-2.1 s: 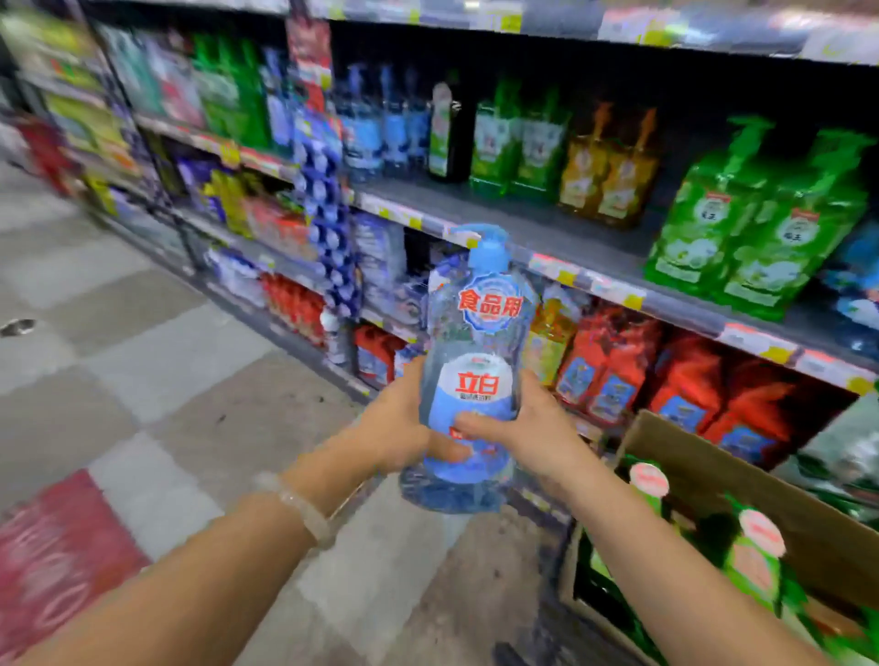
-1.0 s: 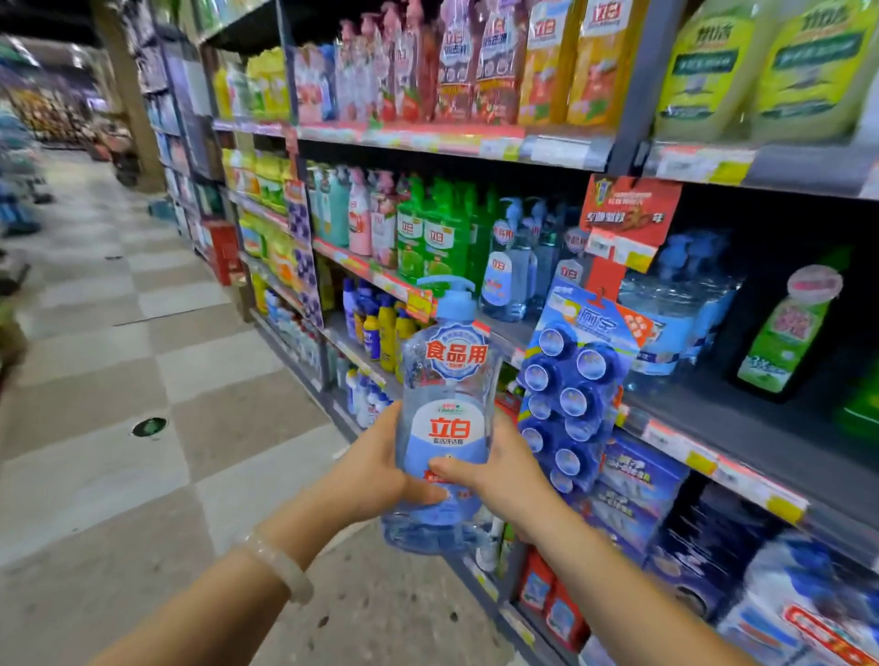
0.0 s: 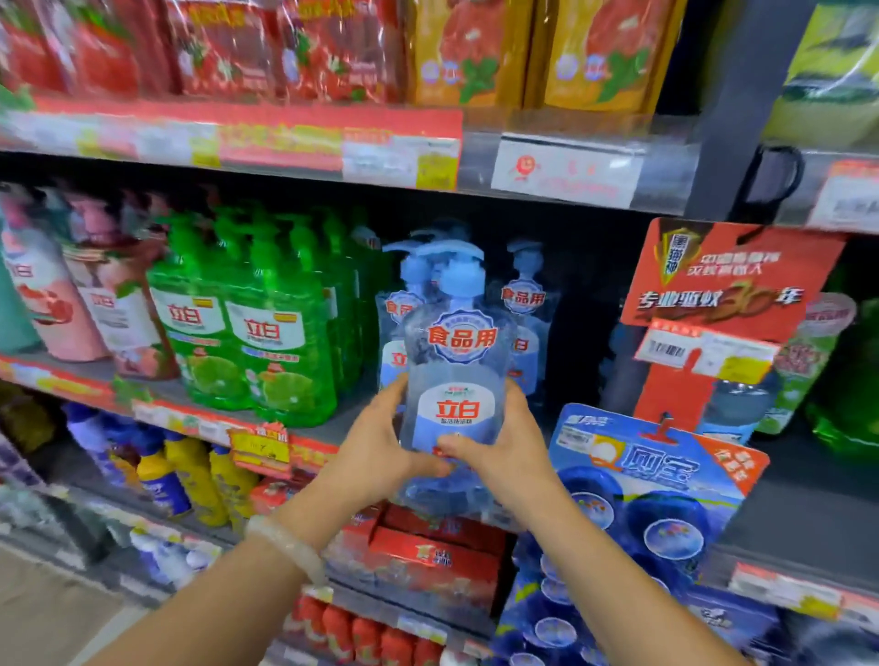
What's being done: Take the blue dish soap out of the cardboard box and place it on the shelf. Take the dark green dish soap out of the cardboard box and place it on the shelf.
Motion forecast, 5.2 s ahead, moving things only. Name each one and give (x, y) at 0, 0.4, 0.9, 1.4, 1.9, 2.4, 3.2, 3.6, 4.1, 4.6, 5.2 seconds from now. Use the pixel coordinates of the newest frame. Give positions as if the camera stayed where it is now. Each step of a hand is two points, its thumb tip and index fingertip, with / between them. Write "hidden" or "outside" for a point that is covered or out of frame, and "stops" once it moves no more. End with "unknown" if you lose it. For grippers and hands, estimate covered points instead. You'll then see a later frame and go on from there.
blue dish soap pump bottle: (457, 395) (498, 375) (504, 369) (505, 371) (509, 368) (507, 369) (508, 374) (507, 372) (490, 388) stops
blue dish soap pump bottle: (401, 336) (401, 336) (401, 336) (410, 351) (414, 350) (418, 356) (416, 357) (414, 353) (405, 363) stops
left hand: (456, 475)/(436, 385) (487, 438)/(484, 368) (486, 418)/(467, 404) (422, 412)/(389, 384) (426, 411)/(399, 357) (416, 406)/(398, 357) (420, 411)/(401, 359) (411, 428)/(385, 378) (456, 596)/(495, 528) outside unknown
right hand: (438, 446)/(470, 374) (482, 426)/(522, 370) (481, 423)/(538, 382) (475, 422)/(543, 381) (468, 431)/(546, 386) (467, 428)/(539, 385) (460, 421)/(540, 389) (460, 436)/(554, 418) (474, 620)/(501, 578) outside unknown

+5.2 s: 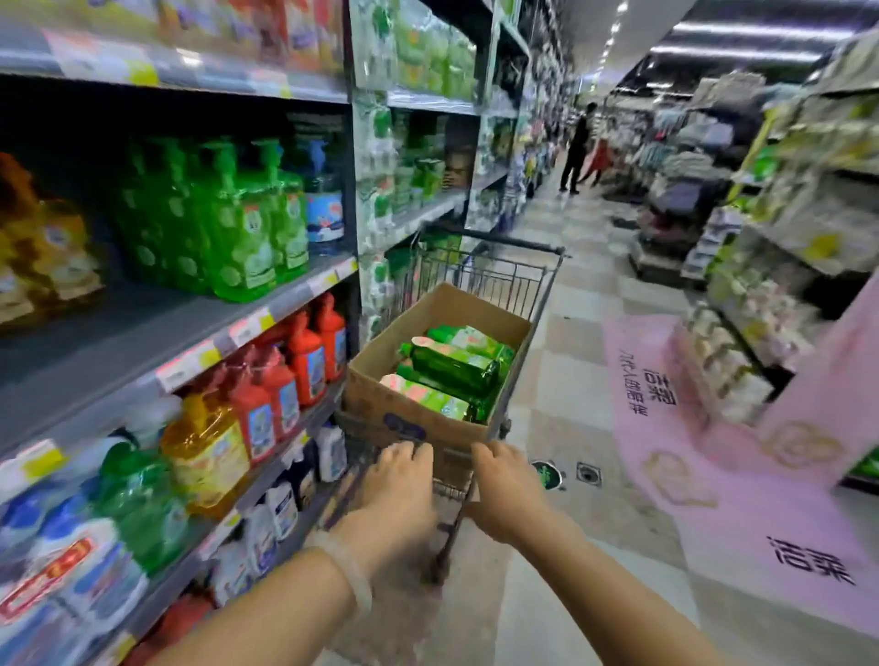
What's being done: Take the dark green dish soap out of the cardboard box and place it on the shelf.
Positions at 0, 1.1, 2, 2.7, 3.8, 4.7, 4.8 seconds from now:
dark green dish soap bottle: (450, 364) (450, 364) (435, 326) (267, 422) outside outside outside
left hand: (437, 499)/(427, 444) (470, 367)/(436, 368) (459, 336)/(432, 334) (325, 457)/(242, 445) outside outside outside
right hand: (462, 500)/(472, 453) (463, 354)/(456, 345) (445, 330)/(430, 330) (304, 448)/(256, 423) outside outside outside

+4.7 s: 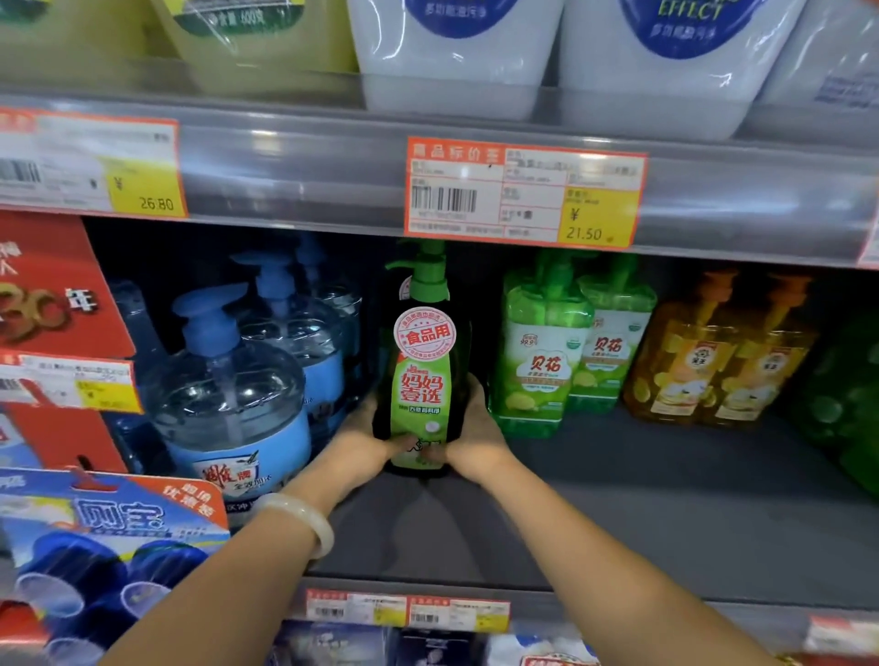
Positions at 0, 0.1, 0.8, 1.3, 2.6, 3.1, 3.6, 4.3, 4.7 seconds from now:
dark green dish soap bottle: (423, 384) (423, 383) (423, 378) (428, 317) stops
left hand: (419, 437)/(394, 381) (419, 435)/(390, 380) (408, 476)/(391, 452) (596, 612)/(595, 534) outside outside outside outside unknown
right hand: (416, 451)/(461, 371) (417, 451)/(462, 370) (421, 469)/(459, 397) (599, 615)/(601, 546) outside outside outside outside unknown

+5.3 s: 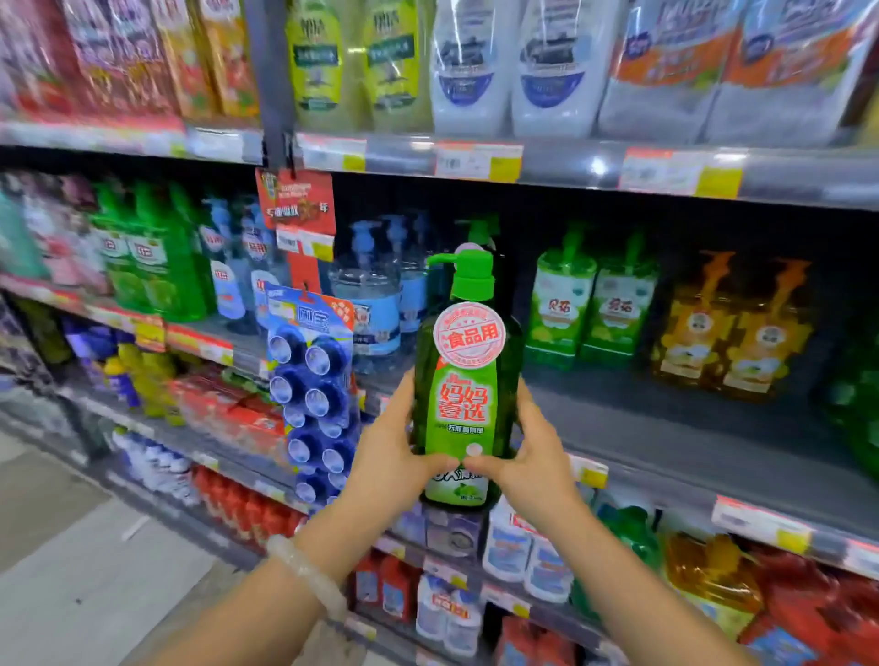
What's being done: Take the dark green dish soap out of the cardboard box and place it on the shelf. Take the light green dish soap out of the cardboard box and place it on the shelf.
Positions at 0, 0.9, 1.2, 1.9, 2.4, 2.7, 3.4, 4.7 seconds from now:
dark green dish soap bottle: (464, 398) (450, 321) (452, 323) (450, 322) stops
left hand: (467, 462)/(442, 363) (444, 370)/(438, 320) (443, 372)/(434, 328) (441, 369)/(431, 325) (449, 433)/(460, 391) (524, 523)/(552, 470) outside outside
right hand: (458, 455)/(487, 367) (441, 360)/(480, 307) (440, 370)/(485, 320) (441, 373)/(484, 324) (461, 417)/(480, 384) (544, 555)/(576, 506) outside outside

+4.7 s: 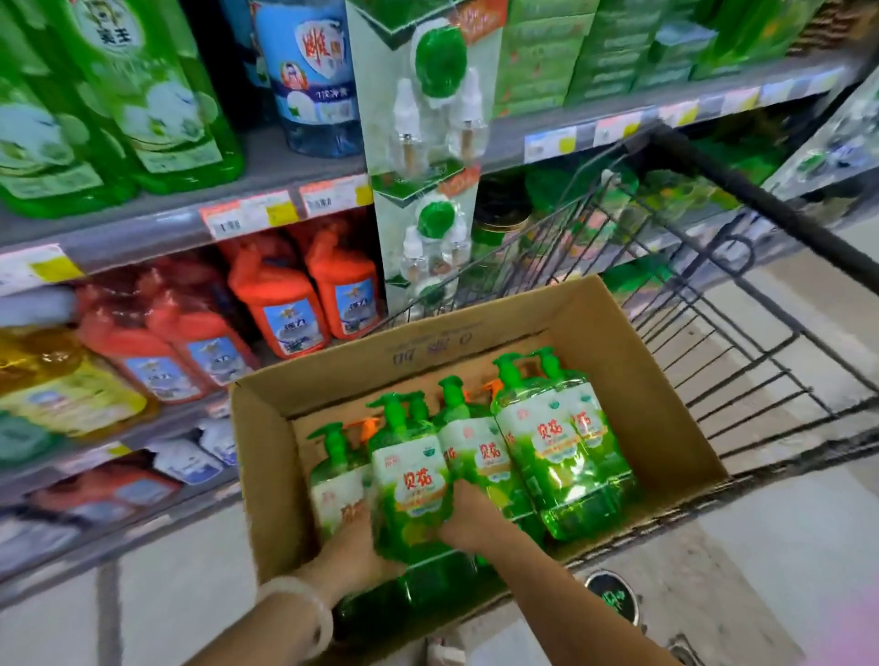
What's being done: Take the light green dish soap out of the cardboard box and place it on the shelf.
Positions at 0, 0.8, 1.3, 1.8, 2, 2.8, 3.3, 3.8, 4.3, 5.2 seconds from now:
light green dish soap bottle: (416, 497) (398, 506) (348, 461) outside outside outside outside outside outside outside
left hand: (420, 567)/(391, 498) (407, 553)/(376, 513) (360, 526)/(315, 455) outside outside outside outside outside outside outside
right hand: (415, 533)/(426, 507) (398, 541)/(406, 497) (358, 499)/(379, 426) outside outside outside outside outside outside outside

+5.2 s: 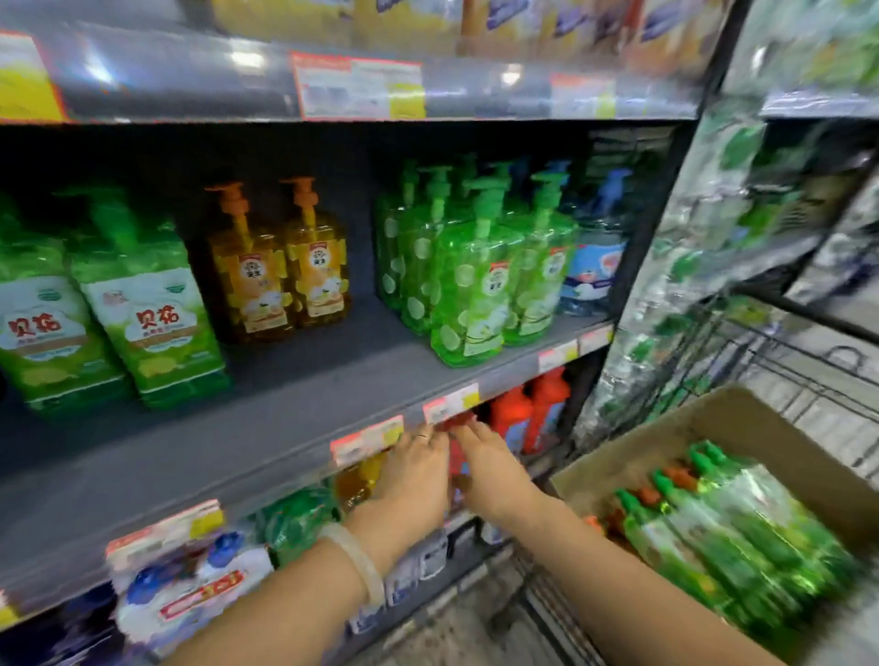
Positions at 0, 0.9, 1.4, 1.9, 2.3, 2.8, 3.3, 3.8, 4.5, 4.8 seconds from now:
light green dish soap bottle: (669, 556) (669, 556) (661, 584) (654, 607) (665, 588) (668, 480) (401, 631) (83, 502) (65, 372) (76, 363)
left hand: (449, 471)/(446, 425) (718, 623)/(694, 588) unknown
right hand: (456, 476)/(447, 439) (788, 641)/(777, 589) (690, 616)/(675, 582) (668, 619)/(655, 589) (682, 610)/(656, 577) (694, 517)/(677, 448) outside/(425, 583) (95, 575)/(90, 440) (62, 406)/(100, 338) (98, 415)/(113, 387)

